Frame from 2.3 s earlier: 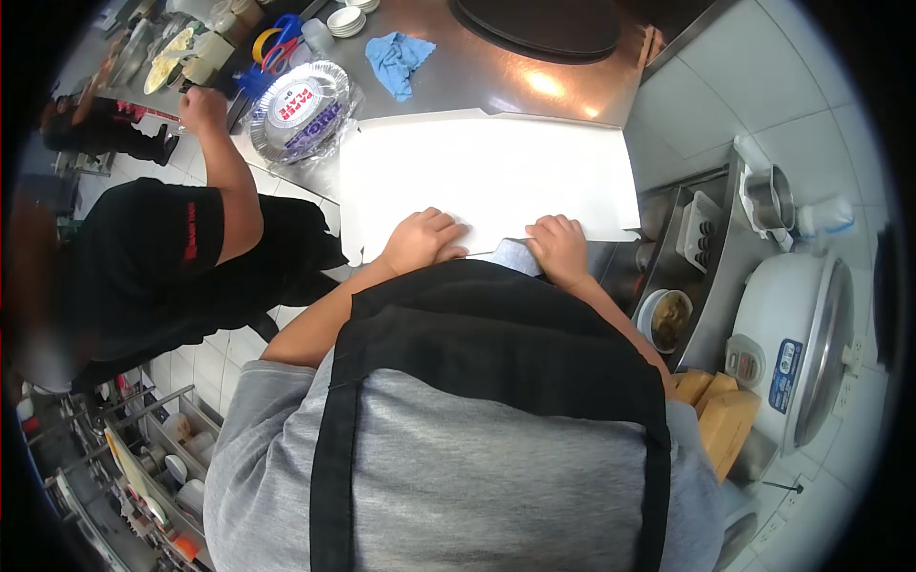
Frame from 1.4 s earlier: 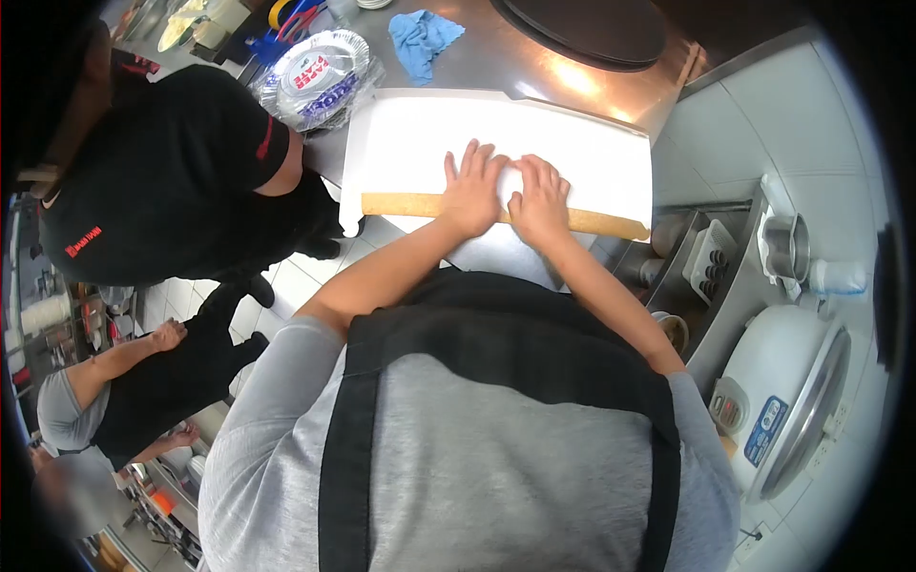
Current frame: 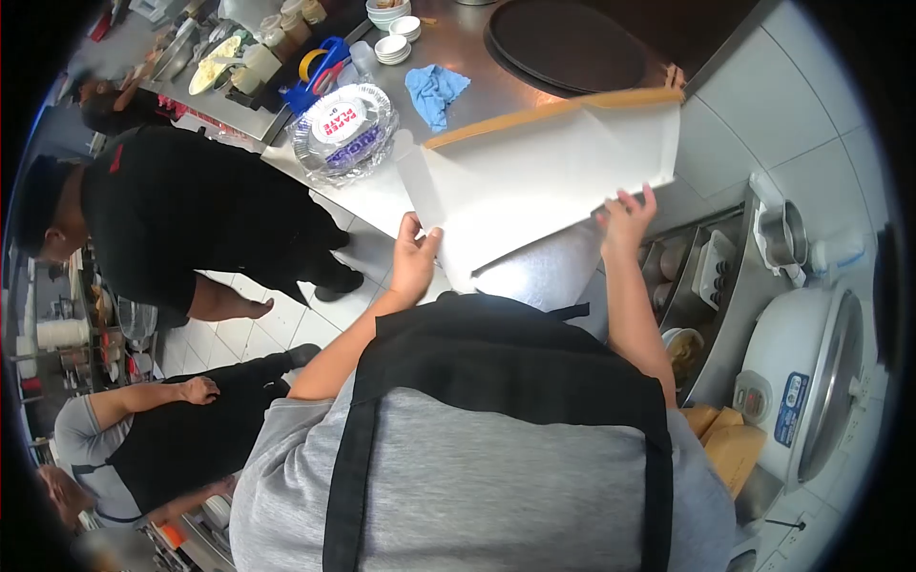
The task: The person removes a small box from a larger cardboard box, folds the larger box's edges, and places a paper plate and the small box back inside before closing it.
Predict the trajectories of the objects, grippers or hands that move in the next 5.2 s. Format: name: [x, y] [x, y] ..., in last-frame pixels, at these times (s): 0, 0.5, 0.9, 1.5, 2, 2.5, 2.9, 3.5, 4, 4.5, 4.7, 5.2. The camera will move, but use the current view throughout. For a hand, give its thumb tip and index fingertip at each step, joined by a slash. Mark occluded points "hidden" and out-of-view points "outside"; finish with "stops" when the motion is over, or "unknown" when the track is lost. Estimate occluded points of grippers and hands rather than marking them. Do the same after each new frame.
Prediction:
white and brown cardboard box blank: [537, 174] [547, 182] [566, 185] [574, 176] [589, 175] [578, 185] [567, 181] [560, 179] [560, 178] [565, 180] [566, 177] [559, 169]
left hand: [438, 230]/[433, 219] [447, 276]/[459, 249] [481, 254]/[498, 235] [496, 240]/[501, 206] [497, 206]/[507, 170] [458, 230]/[489, 201] [475, 258]/[498, 236] [454, 241]/[476, 227] [452, 239]/[471, 225] [474, 219]/[471, 214] [481, 203]/[474, 200] [476, 196]/[475, 191]
right hand: [607, 198]/[639, 187] [544, 266]/[525, 250] [540, 300]/[551, 271] [528, 265]/[549, 251] [543, 261]/[563, 245] [570, 275]/[561, 248] [522, 273]/[513, 236] [520, 252]/[519, 237] [519, 251]/[520, 236] [519, 251]/[520, 232] [519, 245]/[519, 225] [511, 230]/[510, 218]

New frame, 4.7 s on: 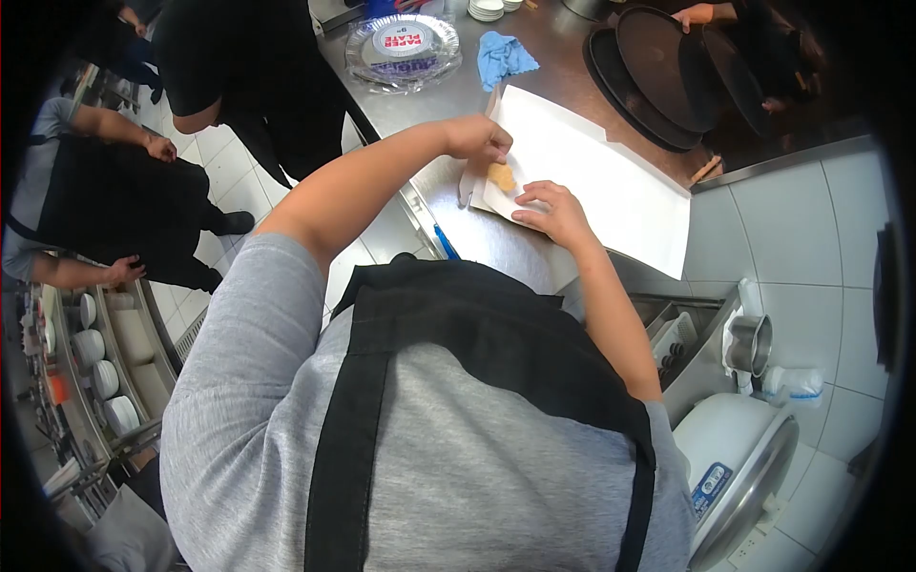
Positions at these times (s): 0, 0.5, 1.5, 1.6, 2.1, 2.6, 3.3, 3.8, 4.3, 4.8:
white and brown cardboard box blank: [590, 180] [588, 168] [610, 176] [612, 176] [610, 176] [614, 174] [679, 150] [599, 218] [609, 194] [619, 176]
left hand: [499, 164]/[493, 159] [500, 153]/[501, 149] [489, 166]/[494, 160] [500, 165]/[503, 158] [506, 150]/[504, 142] [501, 157]/[503, 155] [545, 87]/[562, 53] [513, 197]/[551, 206] [559, 206]/[565, 205] [573, 251]/[572, 251]
right hand: [516, 219]/[523, 203] [516, 201]/[520, 190] [519, 171]/[518, 171] [519, 169]/[518, 166] [518, 171]/[517, 159] [513, 166]/[516, 146] [640, 165]/[693, 126] [633, 324]/[637, 308] [546, 306]/[562, 302] [553, 281]/[564, 288]

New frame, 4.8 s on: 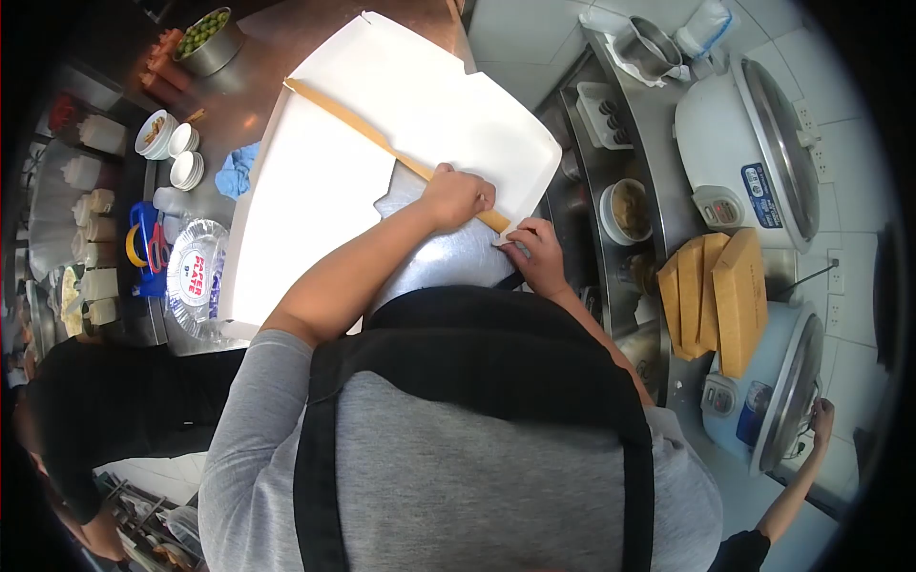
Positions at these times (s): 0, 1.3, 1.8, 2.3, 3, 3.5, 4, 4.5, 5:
white and brown cardboard box blank: [426, 122] [416, 116] [428, 109] [407, 111] [293, 151] [331, 172] [340, 163] [330, 173] [325, 170]
left hand: [483, 207]/[482, 208] [493, 195]/[493, 197] [495, 192]/[494, 193] [437, 172]/[455, 140] [316, 219]/[317, 186] [322, 291]/[341, 250] [333, 257]/[319, 228] [377, 248]/[382, 243] [380, 237]/[389, 232]
right hand: [504, 245]/[516, 240] [517, 208]/[516, 197] [511, 210]/[512, 195] [533, 186]/[531, 162] [431, 100]/[397, 60] [430, 230]/[394, 202] [393, 237]/[388, 213] [434, 242]/[424, 235] [420, 257]/[412, 238]

